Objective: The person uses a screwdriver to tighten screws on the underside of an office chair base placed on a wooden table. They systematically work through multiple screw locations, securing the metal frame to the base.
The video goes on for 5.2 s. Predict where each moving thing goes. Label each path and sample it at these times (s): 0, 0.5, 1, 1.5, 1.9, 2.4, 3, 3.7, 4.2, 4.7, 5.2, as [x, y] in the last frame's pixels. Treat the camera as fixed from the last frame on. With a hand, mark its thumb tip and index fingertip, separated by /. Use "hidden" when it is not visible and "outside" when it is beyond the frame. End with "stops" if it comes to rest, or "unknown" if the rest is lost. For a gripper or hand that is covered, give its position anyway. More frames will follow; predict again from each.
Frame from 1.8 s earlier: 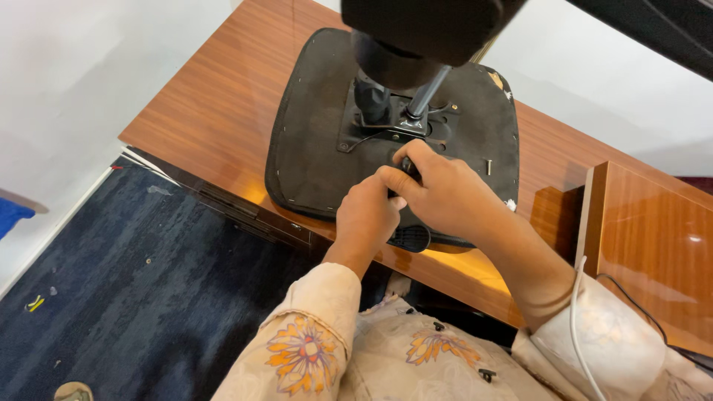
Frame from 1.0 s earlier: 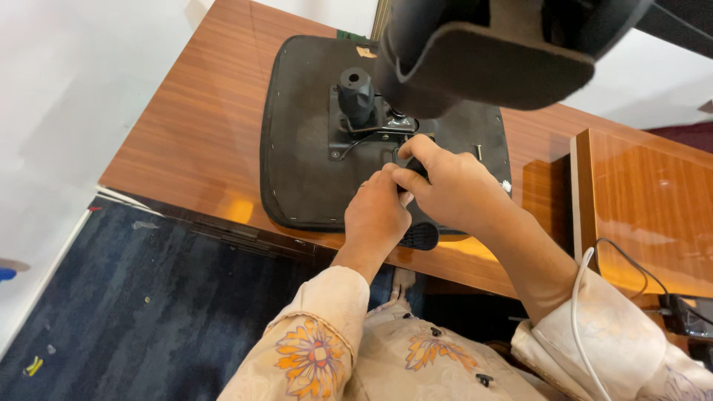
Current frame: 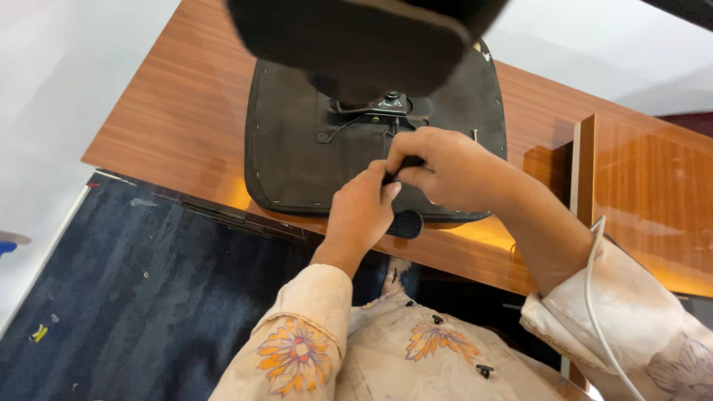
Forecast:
black-handled screwdriver: [403, 167] [386, 161] [388, 161] [388, 156] [392, 165] [396, 173] [395, 157] [386, 154] [378, 170] [369, 196] [378, 194]
left hand: [396, 183]/[390, 165] [390, 181]/[384, 164] [399, 187]/[376, 174] [395, 185]/[376, 171] [397, 196]/[384, 166] [392, 196]/[388, 172] [398, 185]/[385, 168] [385, 189]/[374, 174] [367, 219]/[362, 195] [364, 217]/[360, 198] [367, 211]/[367, 204]
right hand: [395, 171]/[389, 159] [376, 160]/[381, 149] [386, 164]/[389, 157] [384, 167]/[391, 151] [383, 183]/[377, 166] [387, 189]/[383, 181] [378, 170]/[385, 145] [367, 154]/[388, 135] [379, 175]/[376, 145] [371, 198]/[363, 196] [384, 203]/[368, 199]

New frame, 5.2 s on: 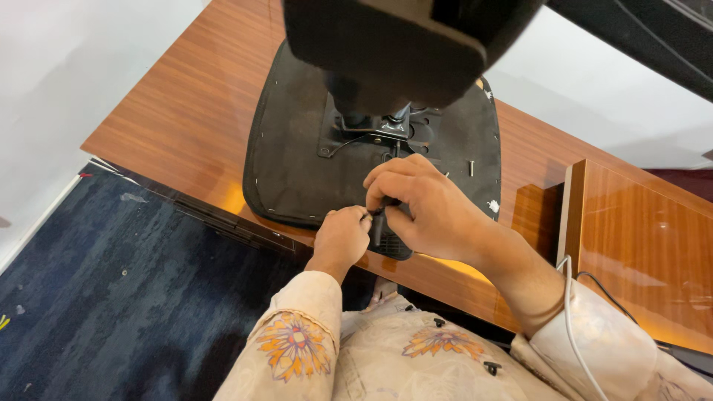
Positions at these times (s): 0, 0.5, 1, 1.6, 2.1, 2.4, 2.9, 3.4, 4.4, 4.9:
black-handled screwdriver: [383, 204] [388, 199] [391, 189] [389, 190] [390, 184] [387, 198] [394, 196] [438, 181] [450, 207] [459, 193]
black office chair with wheeled base: [378, 125] [378, 125] [378, 125] [378, 125] [378, 125] [378, 125] [378, 125] [378, 125] [378, 125] [394, 137]
left hand: [367, 222]/[367, 215] [367, 221]/[368, 216] [359, 224]/[367, 213] [359, 228]/[366, 214] [358, 227]/[367, 216] [358, 227]/[366, 219] [360, 229]/[366, 218] [365, 202]/[363, 198] [425, 211]/[420, 203] [408, 224]/[412, 213]
right hand: [389, 213]/[374, 207] [378, 209]/[384, 185] [380, 198]/[386, 173] [381, 200]/[385, 171] [382, 193]/[386, 167] [391, 204]/[382, 191] [398, 200]/[389, 189] [476, 157]/[476, 156] [439, 193]/[432, 207] [442, 183]/[437, 189]

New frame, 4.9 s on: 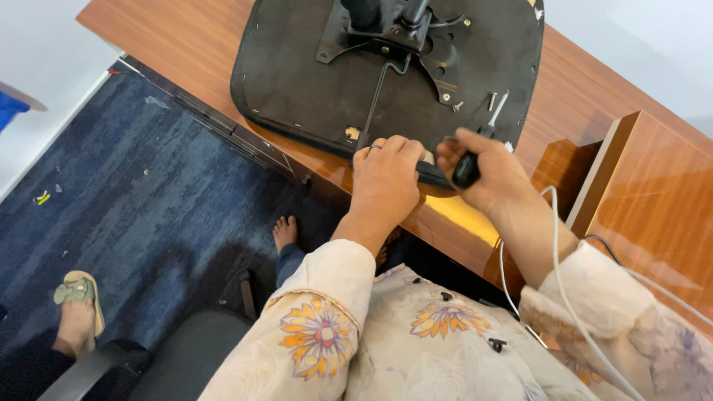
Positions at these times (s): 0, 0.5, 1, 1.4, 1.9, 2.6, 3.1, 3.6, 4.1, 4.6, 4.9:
black-handled screwdriver: [479, 145] [475, 152] [484, 154] [483, 156] [485, 165] [492, 194] [502, 189] [506, 172] [512, 164] [509, 173] [499, 179]
black office chair with wheeled base: [392, 33] [402, 26] [400, 26] [398, 32] [401, 35] [417, 22] [396, 11] outside outside [388, 14] [394, 9]
left hand: [414, 171]/[421, 159] [393, 172]/[403, 159] [366, 163]/[378, 159] [343, 153]/[356, 153] [328, 136]/[341, 139] [298, 101]/[317, 110] [302, 120]/[312, 111] [335, 145]/[318, 156] [315, 154]/[303, 154] [281, 150]/[268, 156] [274, 141]/[248, 135]
right hand: [463, 130]/[456, 136] [462, 140]/[458, 145] [474, 142]/[469, 147] [474, 142]/[466, 150] [477, 152]/[469, 157] [484, 179]/[480, 182] [494, 166]/[494, 175] [492, 154]/[490, 160] [497, 149]/[496, 157] [493, 155]/[492, 159] [488, 149]/[488, 165]

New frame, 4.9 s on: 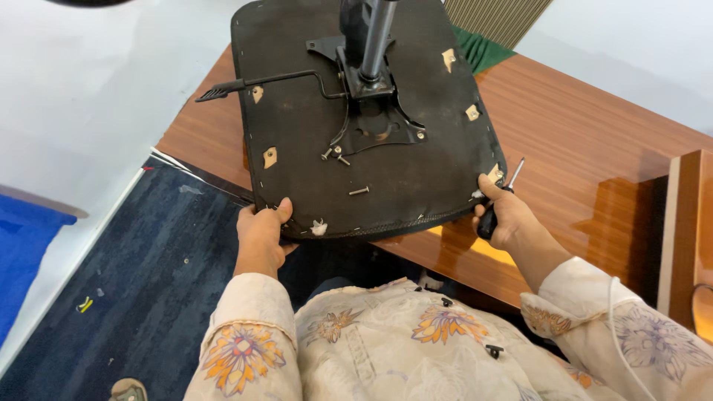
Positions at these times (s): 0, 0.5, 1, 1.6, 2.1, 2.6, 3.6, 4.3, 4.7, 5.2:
black-handled screwdriver: [499, 200] [494, 196] [498, 195] [421, 151] [379, 170] [373, 168] [341, 123] [346, 129] [353, 109] [343, 112]
black office chair with wheeled base: [365, 82] [355, 88] [359, 98] [350, 100] stops
left hand: [287, 201]/[266, 200] [284, 205]/[260, 197] [292, 217]/[265, 209] [335, 196]/[318, 164] [333, 202]/[330, 166] [333, 200]/[328, 166] [337, 193]/[329, 166] [402, 200]/[374, 168] [500, 234]/[517, 230] [480, 250]/[476, 247]
right hand: [483, 175]/[486, 189] [476, 178]/[481, 185] [477, 184]/[484, 191] [428, 171]/[431, 149] [391, 185]/[390, 166] [383, 183]/[379, 161] [334, 137]/[336, 103] [341, 105]/[363, 85] [336, 111]/[353, 91] [335, 118]/[342, 92]

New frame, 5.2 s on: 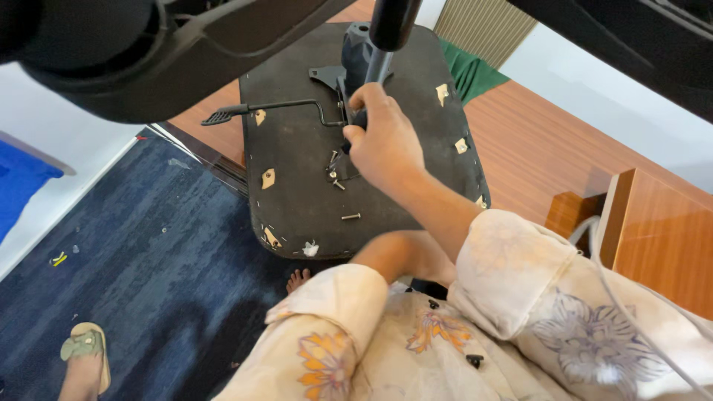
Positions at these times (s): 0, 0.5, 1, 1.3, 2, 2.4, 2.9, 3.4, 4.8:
black-handled screwdriver: [356, 125] [357, 140] [378, 143] [369, 144] [361, 146] [335, 177] hidden hidden [344, 150]
left hand: [470, 278]/[465, 273] [344, 205]/[333, 170] [346, 216]/[335, 170] [347, 219]/[350, 195] [350, 222]/[352, 200] [354, 182]/[338, 162] [350, 202]/[337, 173] [347, 201]/[331, 163] [345, 166]/[340, 165]
right hand: [347, 129]/[359, 105] [355, 144]/[356, 124] [383, 139]/[390, 122] [372, 141]/[379, 123] [364, 151]/[366, 128] [325, 160]/[338, 136] [329, 162]/[328, 143] [330, 153]/[335, 131] [350, 143]/[345, 124]

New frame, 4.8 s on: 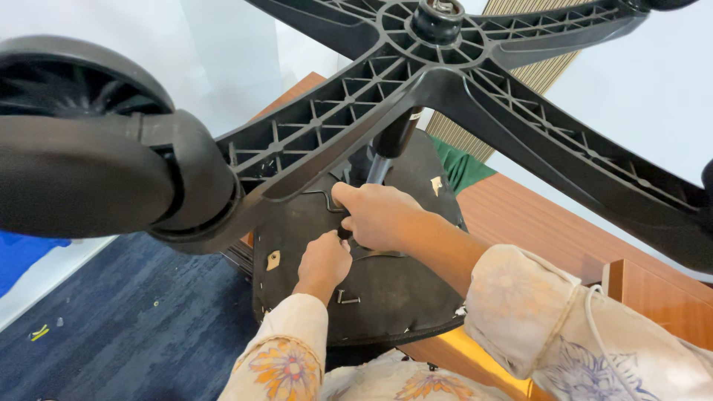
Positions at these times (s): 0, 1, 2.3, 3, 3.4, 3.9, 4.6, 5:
black-handled screwdriver: [344, 231] [349, 227] [343, 218] [343, 224] [345, 208] [344, 212] [349, 222] [346, 236]
left hand: [344, 243]/[340, 242] [359, 236]/[350, 225] [357, 237]/[353, 227] [356, 236]/[342, 219] [355, 232]/[343, 224] [349, 230]/[342, 225] [348, 231]/[346, 221] [355, 238]/[344, 231]
right hand: [350, 228]/[345, 211] [342, 223]/[352, 215] [347, 241]/[336, 228] [345, 235]/[338, 216] [336, 222]/[341, 214] [334, 226]/[334, 217] [337, 239]/[342, 231] [340, 226]/[355, 214]

